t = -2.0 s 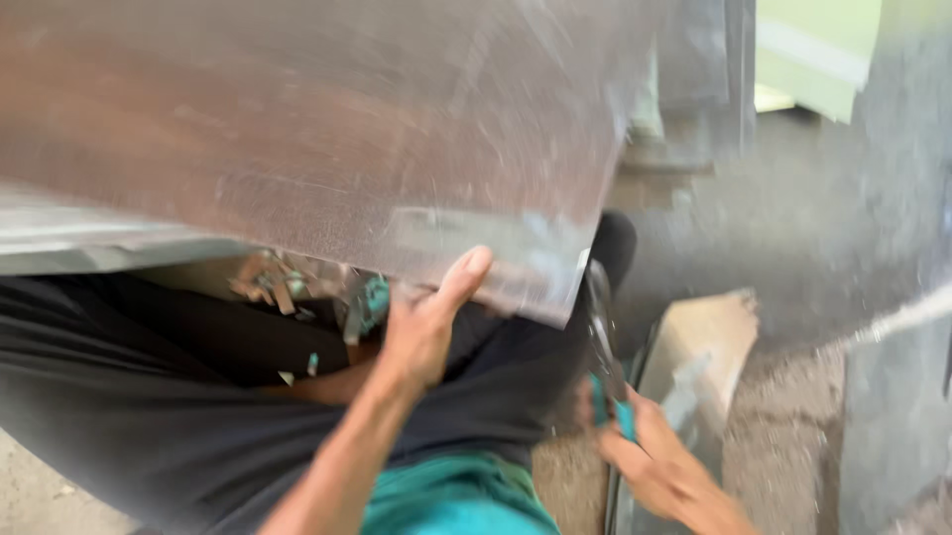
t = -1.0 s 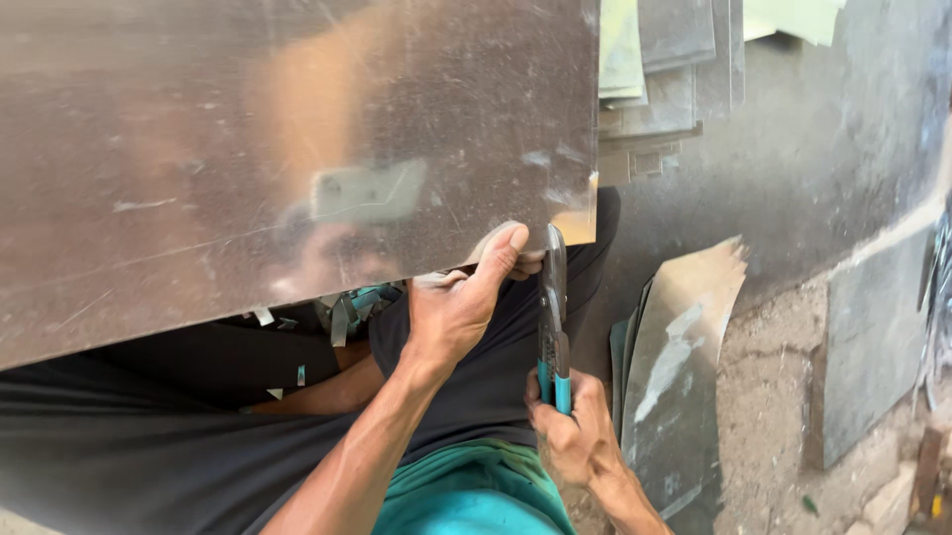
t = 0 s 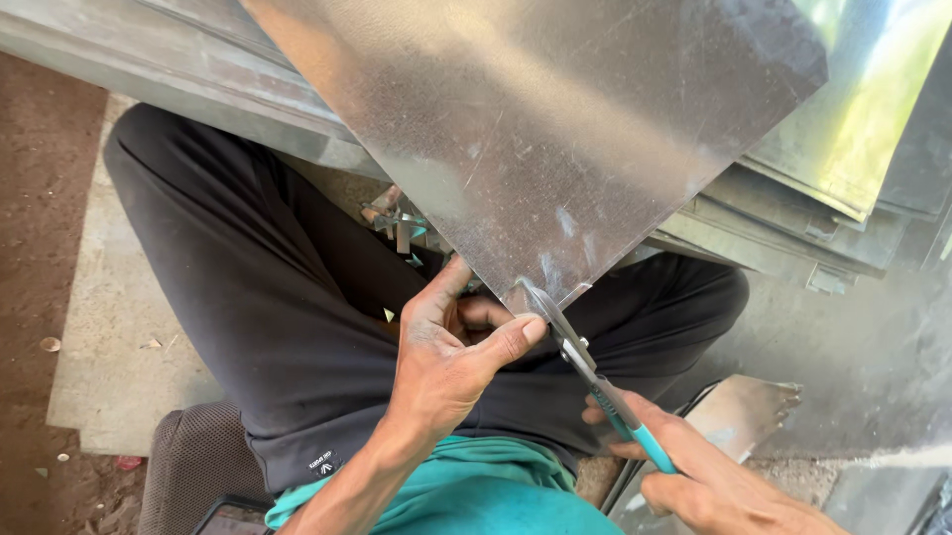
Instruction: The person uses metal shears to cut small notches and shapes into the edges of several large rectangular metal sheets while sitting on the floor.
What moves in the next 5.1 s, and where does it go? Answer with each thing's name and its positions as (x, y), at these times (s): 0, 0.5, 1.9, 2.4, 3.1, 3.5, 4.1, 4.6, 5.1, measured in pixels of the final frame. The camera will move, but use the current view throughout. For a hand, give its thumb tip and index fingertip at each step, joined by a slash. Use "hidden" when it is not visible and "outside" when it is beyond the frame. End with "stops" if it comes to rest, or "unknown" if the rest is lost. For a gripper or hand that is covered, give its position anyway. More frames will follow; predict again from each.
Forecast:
teal-handled metal shears: (592, 374) (602, 379) (643, 350) (672, 367) (708, 376) (685, 346) (649, 348) (508, 317) (439, 300)
large scratched metal sheet: (535, 104) (547, 106) (696, 82) (709, 124) (702, 31) (627, 10) outside outside outside
left hand: (541, 326)/(516, 249) (548, 329)/(526, 257) (697, 274)/(678, 260) (696, 295)/(688, 283) (775, 260)/(751, 255) (716, 266)/(700, 254) (695, 253)/(682, 231) outside (323, 220)/(342, 202)
right hand: (653, 478)/(615, 411) (665, 491)/(654, 463) (617, 436)/(594, 371) (642, 443)/(625, 409) (682, 432)/(674, 432) (674, 419)/(667, 407) (615, 415)/(608, 401) (505, 391)/(484, 372) (466, 402)/(434, 358)

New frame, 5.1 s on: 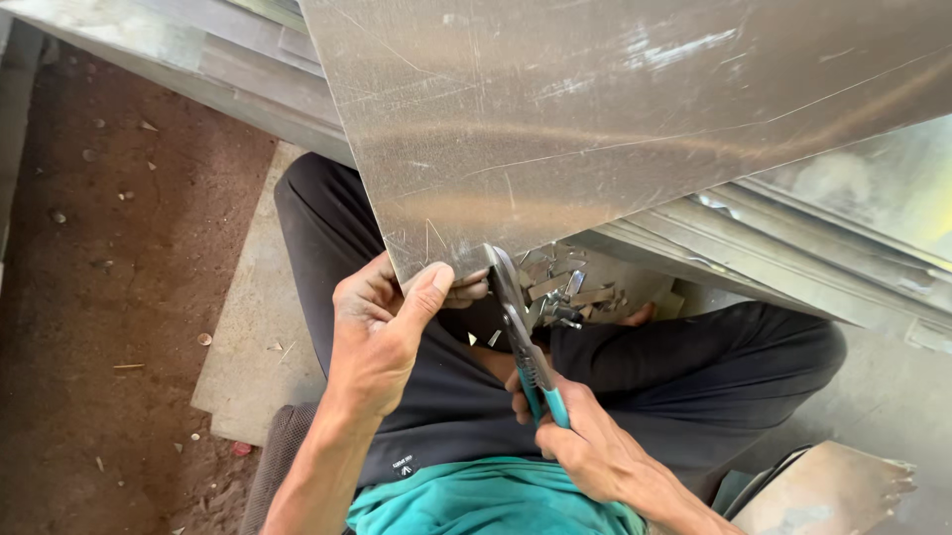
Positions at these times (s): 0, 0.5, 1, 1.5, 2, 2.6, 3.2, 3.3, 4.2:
teal-handled metal shears: (524, 342) (533, 341) (655, 373) (666, 427) (663, 416) (676, 400) (653, 379) (638, 388) (634, 400)
large scratched metal sheet: (595, 89) (587, 98) (596, 146) (653, 195) (611, 190) (609, 176) (587, 157) (581, 149) (604, 117)
left hand: (446, 269)/(460, 255) (453, 256)/(463, 242) (583, 281)/(576, 314) (719, 336)/(682, 277) (664, 350)/(650, 333) (663, 351)/(653, 338) (634, 344)/(629, 336) (591, 346)/(586, 326) (564, 357)/(543, 299)
right hand: (542, 436)/(514, 393) (550, 420)/(547, 416) (641, 459)/(612, 421) (654, 510)/(633, 424) (660, 498)/(635, 445) (659, 458)/(656, 425) (656, 439)/(634, 424) (653, 446)/(652, 416) (650, 488)/(628, 448)

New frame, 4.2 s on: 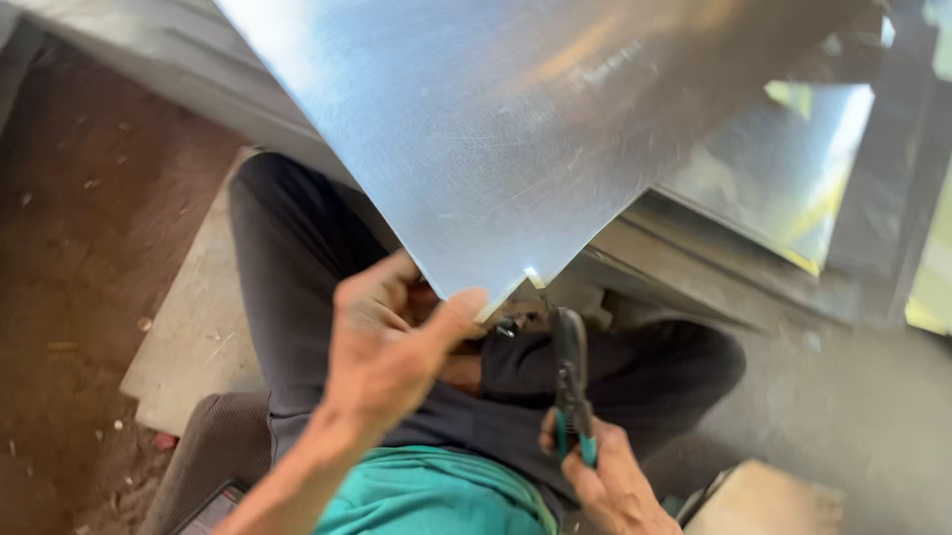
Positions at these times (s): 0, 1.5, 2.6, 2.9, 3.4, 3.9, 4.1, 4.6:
teal-handled metal shears: (571, 389) (511, 344) (525, 350) (565, 377) (578, 403) (645, 435) (634, 425) (638, 415)
large scratched metal sheet: (521, 97) (509, 101) (512, 103) (567, 56) (587, 68) (610, 148) (615, 170) (604, 184)
left hand: (477, 303)/(468, 257) (432, 259)/(423, 211) (494, 263)/(494, 222) (550, 249)/(543, 192) (495, 236)/(499, 220) (614, 315)/(602, 313) (657, 334)/(649, 323) (657, 338)/(654, 324)
right hand: (579, 474)/(563, 436) (518, 424)/(493, 378) (533, 420)/(519, 389) (548, 458)/(529, 438) (560, 482)/(542, 463) (608, 490)/(595, 467) (613, 498)/(592, 449) (617, 486)/(604, 461)

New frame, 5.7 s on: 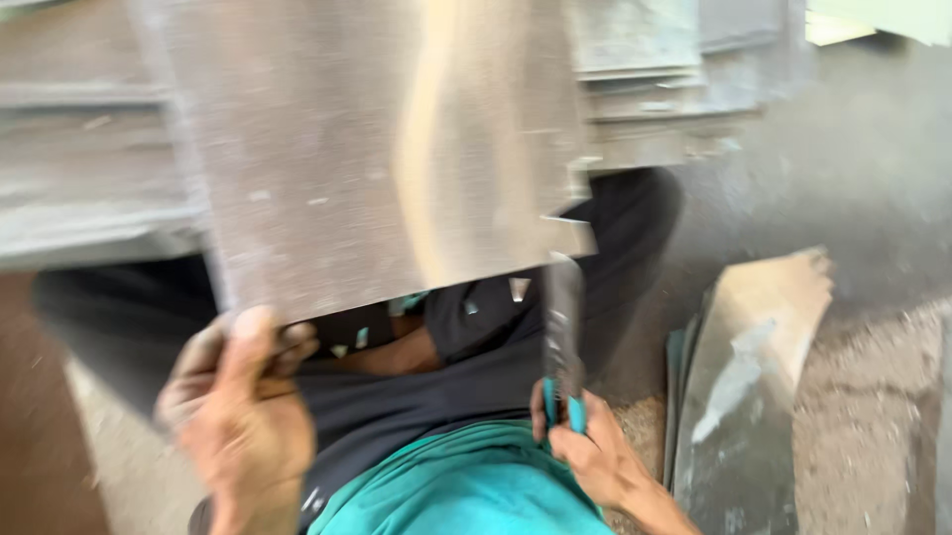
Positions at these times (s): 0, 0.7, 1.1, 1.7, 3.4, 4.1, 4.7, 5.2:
teal-handled metal shears: (561, 354) (364, 402) (382, 403) (456, 391) (492, 382) (378, 320) (232, 514) (178, 453)
large scratched metal sheet: (372, 134) (369, 115) (308, 72) outside (779, 415) stops
left hand: (254, 319)/(252, 305) (288, 349)/(256, 331) (206, 357)/(232, 314) (474, 288)/(488, 228) (396, 180)/(380, 142) outside outside outside
right hand: (555, 439)/(546, 424) (454, 481)/(446, 427) (468, 459)/(466, 429) (474, 424)/(494, 415) (679, 394)/(673, 379) (421, 337)/(447, 321) (363, 442)/(324, 434) (326, 430)/(280, 394)

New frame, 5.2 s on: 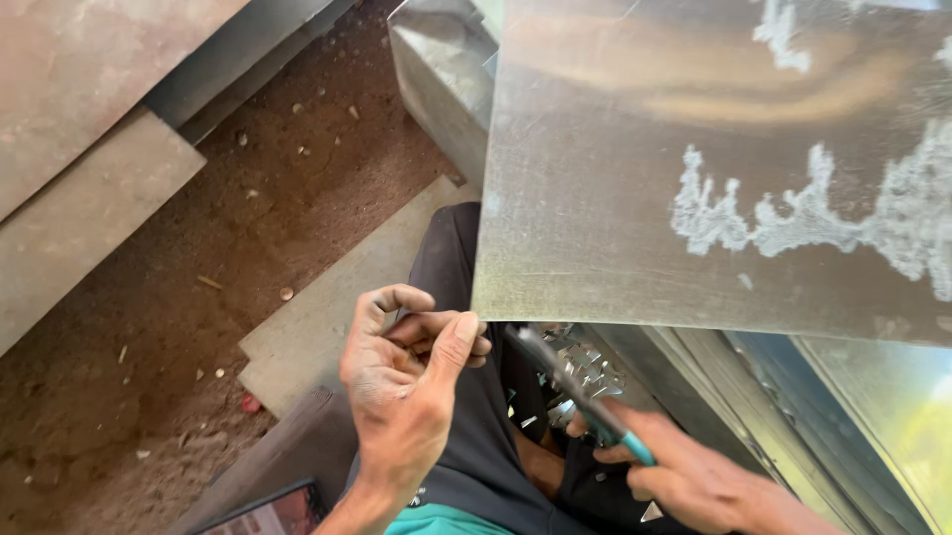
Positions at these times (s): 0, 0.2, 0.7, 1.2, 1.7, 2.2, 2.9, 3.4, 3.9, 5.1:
teal-handled metal shears: (583, 397) (567, 378) (598, 390) (638, 514) outside outside outside outside outside outside
large metal sheet with white corrosion patches: (729, 163) (727, 173) (806, 179) (940, 206) (929, 374) (861, 399) (879, 429) (780, 363) (771, 362) (790, 304)
left hand: (467, 320)/(440, 299) (475, 330)/(420, 317) (505, 338)/(479, 299) (677, 14)/(634, 31) (735, 455)/(728, 435) (733, 493)/(734, 469) (777, 383)/(742, 417) outside outside (655, 462)/(642, 448)
right hand: (631, 475)/(584, 410) (639, 462)/(581, 382) (664, 444)/(641, 431) outside outside outside outside outside outside outside

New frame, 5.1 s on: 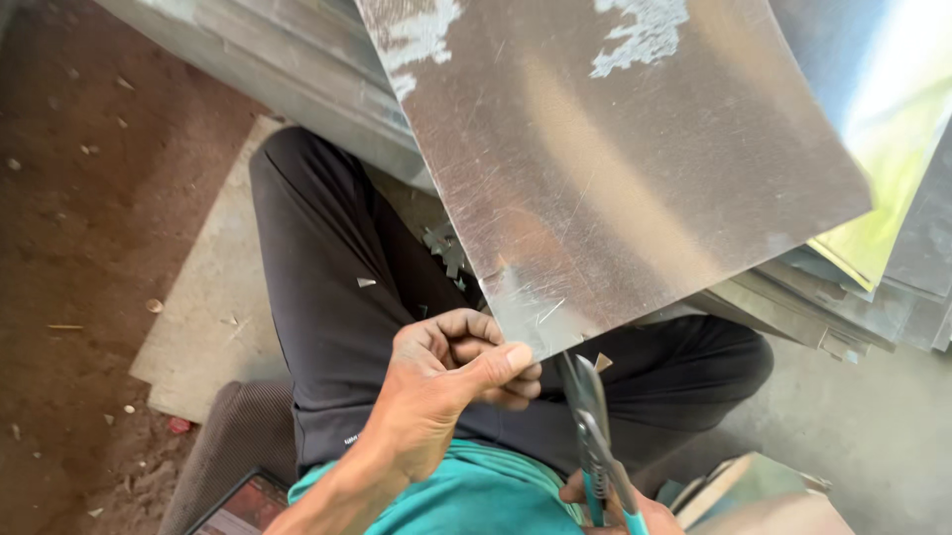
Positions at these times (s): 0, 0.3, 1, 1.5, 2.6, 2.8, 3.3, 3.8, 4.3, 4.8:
teal-handled metal shears: (595, 443) (571, 420) (581, 427) (581, 421) (590, 424) (578, 401) (564, 405) (620, 410) (681, 400) (692, 393)
large metal sheet with white corrosion patches: (610, 134) (586, 149) (598, 159) (584, 159) (562, 145) (552, 136) (619, 88) outside (602, 157) (621, 180)
left hand: (521, 353)/(512, 342) (511, 336)/(506, 338) (514, 333)/(508, 336) (514, 339)/(506, 343) (528, 347)/(515, 349) (511, 342)/(496, 342) (509, 277)/(497, 260) (545, 179)/(547, 183) (699, 341)/(687, 330) (710, 345)/(699, 330)
right hand: (586, 530)/(575, 489) (602, 531)/(570, 437) (592, 522)/(582, 481) (605, 512)/(595, 450) (602, 493)/(598, 454) (605, 498)/(608, 480) (580, 488)/(581, 477) (596, 475)/(581, 459) (645, 457)/(633, 396) (657, 450)/(643, 423)

